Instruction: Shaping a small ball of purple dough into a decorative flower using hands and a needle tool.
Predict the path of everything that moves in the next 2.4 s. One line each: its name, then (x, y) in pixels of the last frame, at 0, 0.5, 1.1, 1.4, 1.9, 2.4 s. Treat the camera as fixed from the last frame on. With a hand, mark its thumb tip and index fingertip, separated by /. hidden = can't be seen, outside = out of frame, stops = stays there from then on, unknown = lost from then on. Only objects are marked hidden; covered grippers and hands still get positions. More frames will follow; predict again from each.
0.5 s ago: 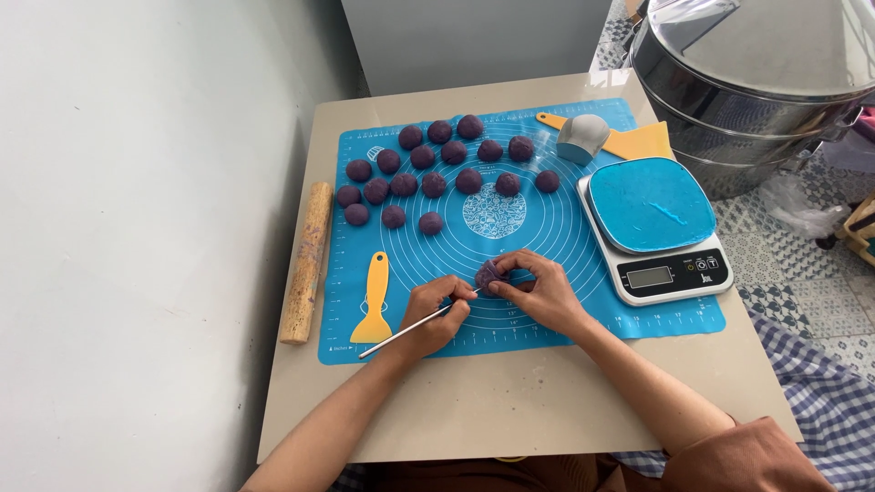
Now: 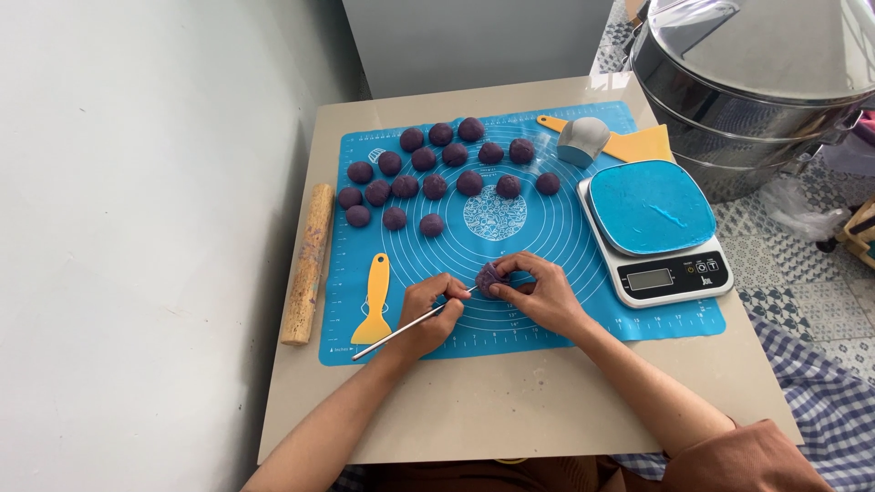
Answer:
metal needle tool: (413, 324) (416, 324) (392, 295) (374, 216) (350, 251) (356, 262)
purple dough flower: (489, 280) (490, 279) (489, 283) (475, 291) stops
left hand: (457, 297)/(467, 303) (460, 297)/(470, 302) (442, 263)/(449, 256) (386, 244)/(385, 280) (365, 275)/(358, 300) (464, 284)/(465, 283)
right hand: (494, 288)/(495, 277) (494, 288)/(494, 276) (486, 296)/(491, 278) (482, 306)/(472, 300) (479, 314)/(474, 297) (478, 312)/(484, 266)

